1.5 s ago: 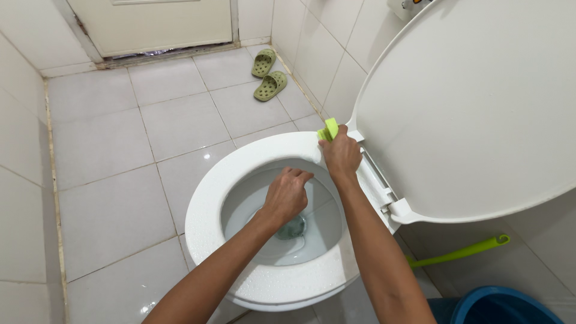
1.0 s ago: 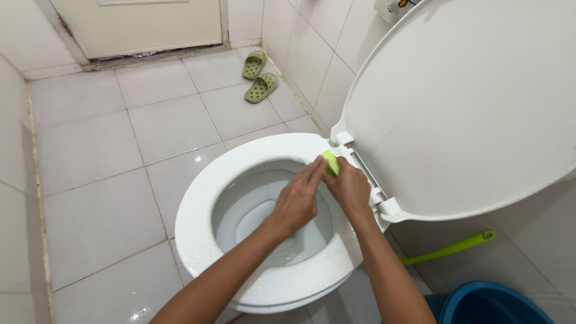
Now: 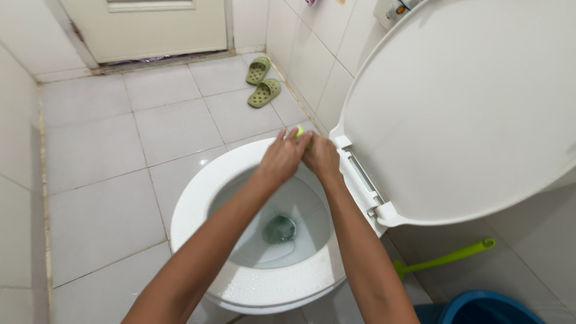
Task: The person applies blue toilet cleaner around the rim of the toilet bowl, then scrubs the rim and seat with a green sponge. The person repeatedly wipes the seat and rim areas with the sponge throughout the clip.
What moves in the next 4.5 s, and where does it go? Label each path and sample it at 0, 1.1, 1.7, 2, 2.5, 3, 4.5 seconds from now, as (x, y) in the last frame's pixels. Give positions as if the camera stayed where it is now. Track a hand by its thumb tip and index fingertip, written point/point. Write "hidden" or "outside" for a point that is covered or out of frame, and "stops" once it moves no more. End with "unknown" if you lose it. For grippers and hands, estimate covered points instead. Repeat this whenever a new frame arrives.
lime green handheld scrub sponge: (300, 135) (253, 156) (267, 158) (239, 169) (245, 169) (222, 184) (219, 210)
left hand: (294, 151)/(309, 129) (242, 185)/(260, 164) (214, 187)/(235, 167) (203, 187)/(219, 166) (198, 189)/(216, 165) (204, 188)/(215, 167) (199, 200)/(215, 193)
right hand: (300, 140)/(305, 141) (251, 166)/(256, 164) (256, 168)/(268, 163) (228, 182)/(236, 172) (234, 180)/(242, 171) (217, 194)/(223, 184) (208, 221)/(213, 212)

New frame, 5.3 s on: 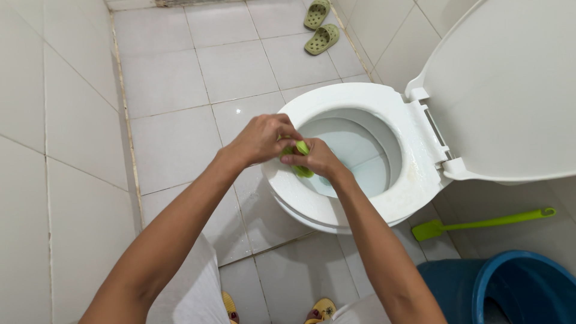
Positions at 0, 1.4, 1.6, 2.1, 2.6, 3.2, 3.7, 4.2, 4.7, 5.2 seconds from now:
lime green handheld scrub sponge: (300, 157) (317, 187) (315, 188) (319, 194) (332, 200) (352, 203) (337, 201) (354, 202) (389, 184) (388, 187)
left hand: (292, 145)/(299, 140) (305, 165)/(309, 161) (306, 165)/(311, 162) (301, 169)/(312, 167) (310, 171)/(323, 172) (326, 177)/(342, 179) (321, 174)/(333, 176) (335, 174)/(347, 177) (358, 169)/(377, 170) (355, 171)/(373, 172)
right hand: (282, 163)/(291, 160) (300, 170)/(305, 175) (302, 171)/(304, 177) (299, 182)/(308, 183) (310, 195)/(319, 186) (334, 202)/(339, 192) (317, 196)/(326, 192) (340, 202)/(347, 191) (378, 192)/(381, 180) (374, 187)/(377, 179)

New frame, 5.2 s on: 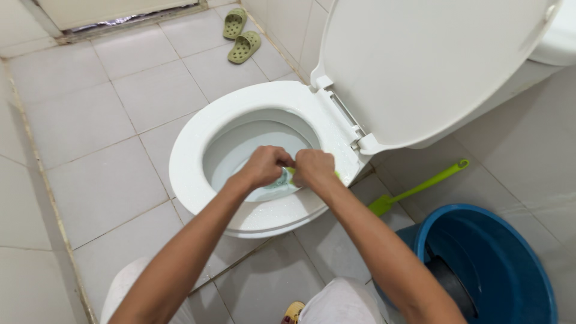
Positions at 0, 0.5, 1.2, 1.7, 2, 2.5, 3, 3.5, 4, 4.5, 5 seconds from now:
lime green handheld scrub sponge: (311, 176) (325, 149) (311, 114) (296, 104) (307, 102) (289, 69) (311, 99) (299, 74) (311, 95) (324, 124) (342, 146)
left hand: (276, 167)/(293, 164) (278, 161)/(304, 151) (271, 147)/(293, 128) (269, 139)/(285, 111) (280, 129)/(300, 93) (273, 90)/(294, 67) (293, 125)/(315, 99) (283, 98)/(302, 73) (295, 120)/(316, 94) (306, 144)/(331, 123) (331, 144)/(342, 134)
right hand: (299, 179)/(302, 170) (311, 153)/(308, 151) (302, 125)/(294, 120) (288, 113)/(292, 95) (299, 109)/(313, 103) (286, 75)/(294, 75) (309, 102)/(315, 105) (296, 76)/(304, 81) (313, 99)/(319, 102) (326, 126)/(332, 128) (328, 153)/(342, 145)

